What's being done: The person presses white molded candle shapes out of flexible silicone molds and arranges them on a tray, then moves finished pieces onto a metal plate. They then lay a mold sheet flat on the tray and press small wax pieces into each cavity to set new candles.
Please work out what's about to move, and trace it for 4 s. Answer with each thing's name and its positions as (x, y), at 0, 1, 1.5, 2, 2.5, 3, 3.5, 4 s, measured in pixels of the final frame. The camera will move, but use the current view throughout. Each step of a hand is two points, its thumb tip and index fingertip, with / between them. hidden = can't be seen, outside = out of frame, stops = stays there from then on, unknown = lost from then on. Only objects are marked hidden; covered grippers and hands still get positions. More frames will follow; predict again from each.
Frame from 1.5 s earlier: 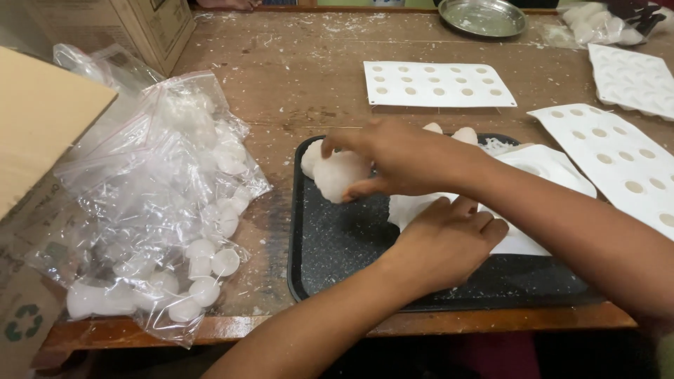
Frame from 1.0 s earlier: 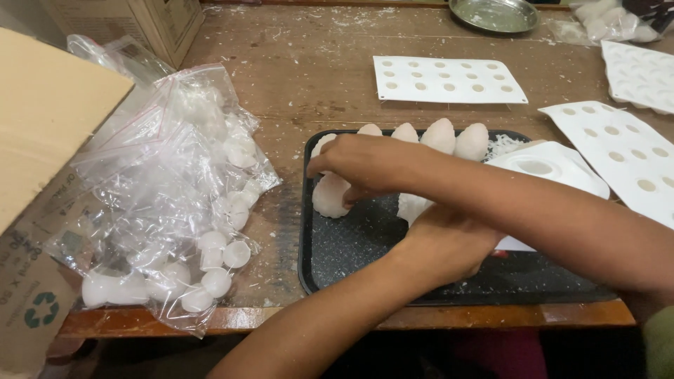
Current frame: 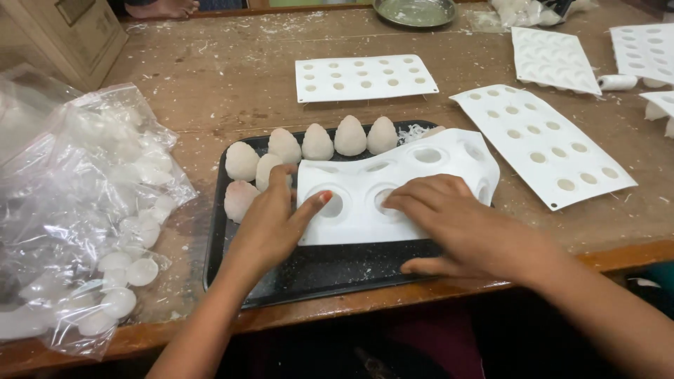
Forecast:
white eight-cavity silicone mold: (395, 189) (393, 187) (396, 192) (398, 197) (392, 208) (414, 237) (416, 235) (250, 92)
left hand: (327, 195)/(294, 176) (299, 197)/(308, 172) (298, 204)/(309, 175) (299, 220)/(318, 186) (299, 199)/(302, 202) (293, 233)/(285, 198) (268, 241)/(260, 201) (151, 40)/(147, 25)
right hand: (404, 267)/(388, 201) (413, 238)/(376, 204) (413, 245)/(375, 219) (344, 286)/(323, 249) (478, 159)/(482, 147) (522, 198)/(538, 180) (554, 189)/(568, 189) (298, 20)/(303, 22)

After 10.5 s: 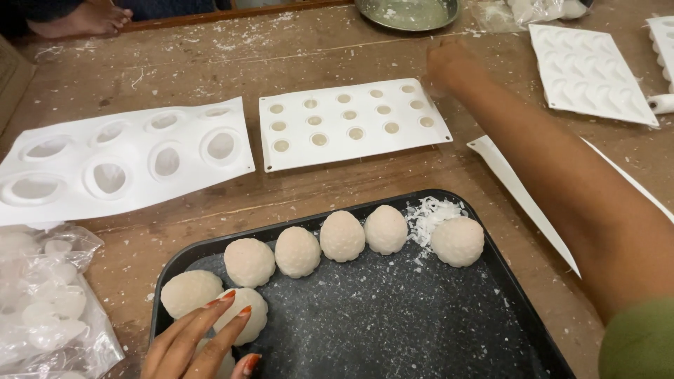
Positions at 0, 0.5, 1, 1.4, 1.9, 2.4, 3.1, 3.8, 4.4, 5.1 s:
round metal plate: (408, 8) (453, 53) (447, 206) outside outside stops
pink-tipped pinecone candle: (219, 360) (219, 360) (219, 360) (219, 360) (219, 360) (219, 360) (219, 360) (197, 362) outside outside
white pinecone candle: (244, 316) (244, 316) (244, 316) (244, 316) (244, 316) (227, 320) (311, 359) (331, 348) stops
white pinecone candle: (385, 230) (385, 230) (385, 230) (385, 230) (385, 230) (385, 230) (385, 230) (412, 212) (442, 360) (419, 376)
white pinecone candle: (457, 241) (457, 241) (457, 241) (457, 241) (457, 241) (452, 287) outside stops
left hand: (255, 358)/(244, 317) (252, 349)/(242, 311) (234, 346)/(226, 308) (233, 326)/(218, 287) (214, 365)/(194, 335) (230, 350)/(198, 311) (307, 377)/(282, 327) outside/(189, 353) outside outside/(341, 374)
right hand: (425, 82)/(435, 55) (436, 92)/(443, 80) unknown

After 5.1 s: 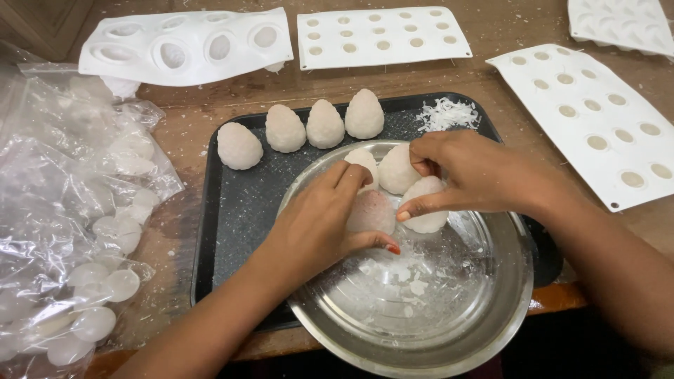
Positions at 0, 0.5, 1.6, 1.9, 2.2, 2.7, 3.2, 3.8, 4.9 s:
white pinecone candle: (239, 145) (241, 145) (318, 230) (320, 221) (318, 200) (322, 209) (321, 211) hidden (324, 211)
white pinecone candle: (285, 128) (285, 128) (285, 128) (285, 128) (285, 128) (285, 128) (286, 129) (337, 272) (348, 277)
white pinecone candle: (324, 124) (324, 124) (324, 124) (324, 124) (324, 124) (324, 124) (324, 124) (317, 101) (405, 273)
white pinecone candle: (364, 114) (364, 114) (471, 189) (479, 210) (471, 223) (474, 217) (476, 228) (476, 228) (477, 236)
left hand: (394, 248)/(363, 182) (255, 151)/(220, 116) (315, 255)/(337, 207) (306, 244)/(336, 194) (314, 228)/(332, 181) (325, 222)/(334, 182) (303, 140)/(267, 89) (331, 277)/(357, 228) (328, 230)/(320, 176)
right hand: (407, 224)/(436, 183) (407, 130)/(416, 109) (487, 202)/(471, 175) (499, 225)/(462, 194) (490, 240)/(455, 212) (487, 234)/(455, 205) (422, 144)/(428, 127) (322, 115)/(310, 81) (465, 253)/(486, 206)

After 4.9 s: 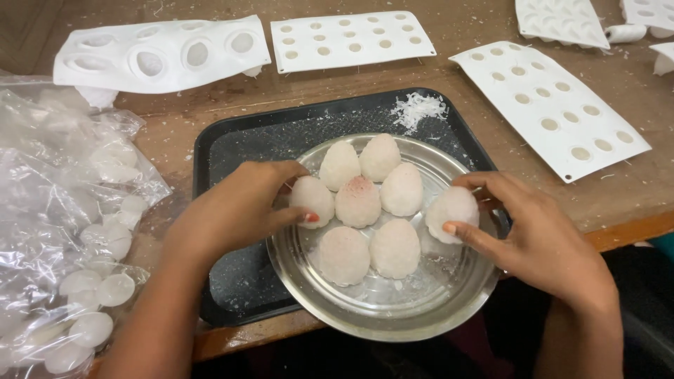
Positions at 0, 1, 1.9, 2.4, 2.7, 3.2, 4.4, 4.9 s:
round metal plate: (384, 237) (384, 237) (384, 237) (384, 237) (384, 237) (384, 237) (433, 53) outside
pink-tipped pinecone candle: (358, 201) (358, 201) (358, 201) (368, 206) (370, 204) (370, 204) (435, 9) hidden
white pinecone candle: (311, 202) (318, 211) (318, 215) (318, 215) (318, 215) (318, 215) outside hidden
white pinecone candle: (340, 165) (340, 165) (332, 165) (335, 169) (335, 169) (335, 169) outside hidden
white pinecone candle: (343, 256) (343, 256) (343, 256) (343, 256) (343, 256) (343, 256) (385, 34) hidden
white pinecone candle: (395, 248) (395, 248) (395, 248) (395, 248) (395, 248) (395, 248) (436, 53) hidden
white pinecone candle: (453, 214) (441, 229) (441, 229) (441, 229) (441, 229) (441, 229) (495, 57) hidden
white pinecone candle: (402, 189) (418, 190) (420, 189) (420, 189) (420, 189) (420, 189) (493, 15) hidden
white pinecone candle: (379, 157) (379, 157) (384, 167) (386, 166) (386, 166) (386, 166) outside hidden
left hand: (317, 218)/(305, 168) (327, 225)/(332, 183) (336, 180)/(344, 169) (320, 174)/(338, 155) (315, 172)/(316, 140) (318, 172)/(308, 139) (265, 122)/(292, 122) (285, 154)/(291, 143)
right hand: (443, 230)/(459, 186) (417, 191)/(401, 173) (380, 168)/(365, 135) (381, 200)/(370, 185) (395, 147)/(379, 134) (403, 150)/(393, 129) (525, 91)/(511, 85) (471, 10)/(474, 1)

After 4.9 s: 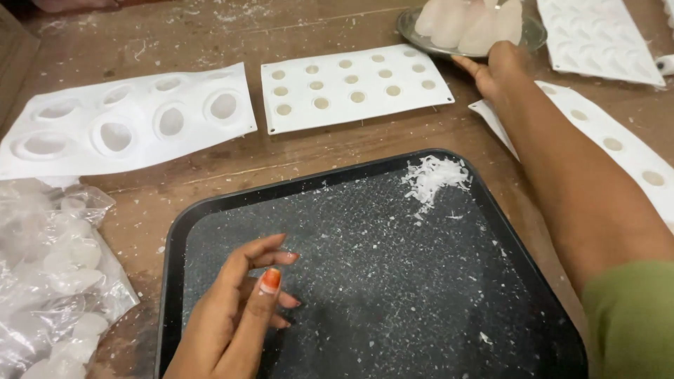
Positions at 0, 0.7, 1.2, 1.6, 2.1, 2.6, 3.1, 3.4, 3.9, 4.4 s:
round metal plate: (471, 32) (452, 30) (464, 46) stops
small fifteen-cavity silicone mold: (354, 85) (354, 85) (348, 102) (366, 119) (360, 120) stops
large fifteen-cavity silicone mold: (600, 145) (600, 145) (600, 145) (600, 145) (600, 145) (579, 158) (636, 158) (637, 213) (367, 299) (356, 282)
left hand: (265, 275)/(278, 245) (286, 279)/(298, 263) (277, 275)/(288, 255) (263, 272)/(270, 256) (282, 281)/(280, 259) (294, 284)/(292, 265) (291, 281)/(289, 258) (282, 272)/(278, 252) (251, 286)/(254, 290) (226, 249)/(212, 277)
right hand: (493, 47)/(495, 35) (454, 56)/(471, 60) (433, 93)/(442, 105) (437, 113)/(445, 129) (596, 117)/(610, 128) (637, 134)/(636, 135) outside outside (363, 245)/(359, 247) (463, 238)/(475, 225)

